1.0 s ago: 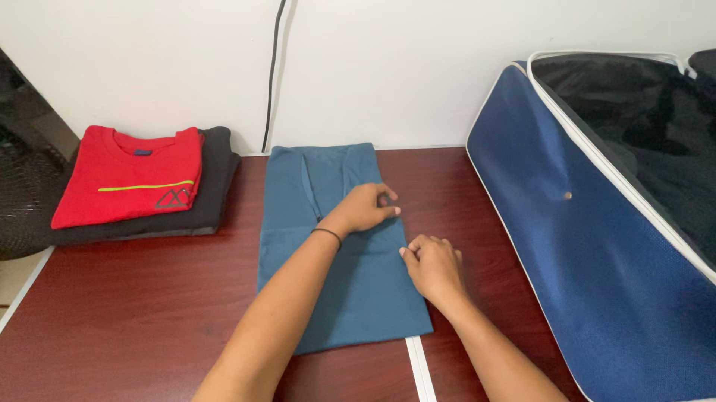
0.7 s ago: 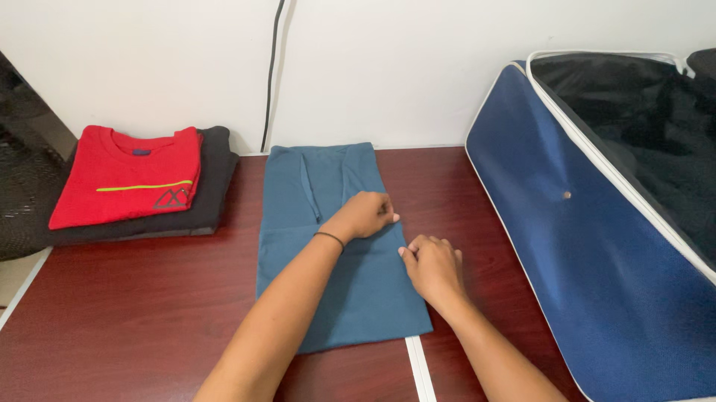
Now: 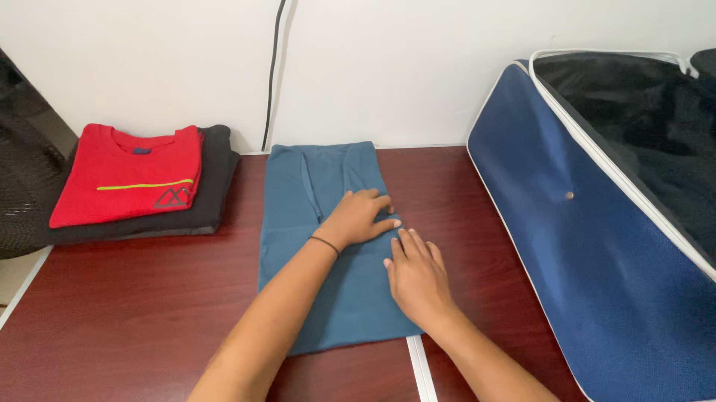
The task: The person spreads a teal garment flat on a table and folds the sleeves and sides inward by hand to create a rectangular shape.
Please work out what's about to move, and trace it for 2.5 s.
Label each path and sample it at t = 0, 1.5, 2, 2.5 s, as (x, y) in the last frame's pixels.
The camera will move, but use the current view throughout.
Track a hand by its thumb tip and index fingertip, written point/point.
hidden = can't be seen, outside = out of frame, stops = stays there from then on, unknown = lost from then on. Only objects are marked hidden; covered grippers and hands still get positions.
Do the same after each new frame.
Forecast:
left hand: (398, 225)/(387, 212) (265, 242)/(257, 241) (297, 286)/(290, 256) (315, 354)/(301, 268)
right hand: (387, 259)/(394, 237) (300, 294)/(298, 261) (326, 313)/(321, 273) (345, 344)/(336, 279)

